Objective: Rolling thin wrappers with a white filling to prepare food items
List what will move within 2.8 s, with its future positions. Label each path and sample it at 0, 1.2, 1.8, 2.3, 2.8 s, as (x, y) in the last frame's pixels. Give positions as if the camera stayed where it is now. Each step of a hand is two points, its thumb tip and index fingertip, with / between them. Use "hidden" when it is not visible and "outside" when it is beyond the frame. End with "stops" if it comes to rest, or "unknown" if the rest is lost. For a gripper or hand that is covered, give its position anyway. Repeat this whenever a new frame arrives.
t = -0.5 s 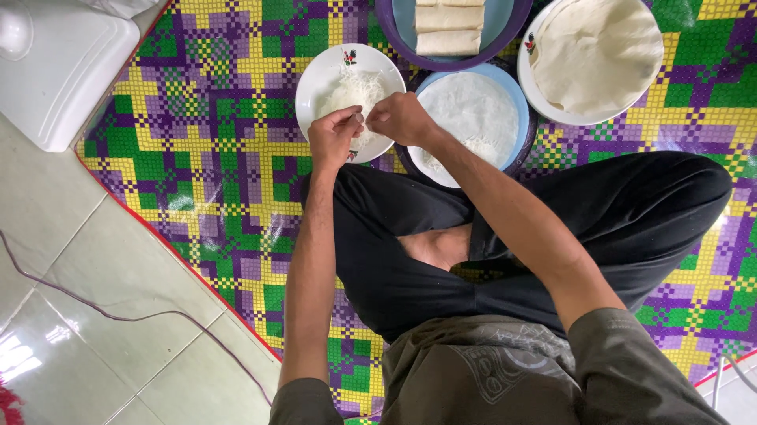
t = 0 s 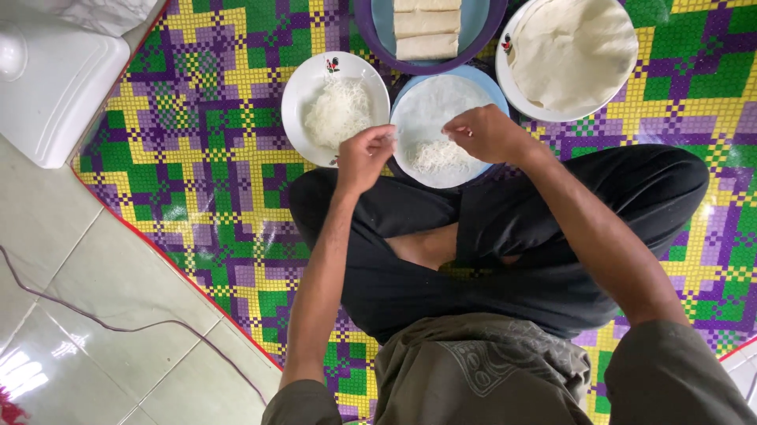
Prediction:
small portion of shredded white filling: (439, 153) (454, 153) (427, 151) stops
left hand: (396, 144)/(393, 127) (422, 146)/(430, 146) (358, 129)/(347, 136) (333, 127)/(325, 116) (341, 125)/(334, 123)
right hand: (451, 136)/(444, 132) (477, 150)/(469, 147) (417, 131)/(416, 130) (354, 134)/(350, 128) (336, 108)/(326, 104)

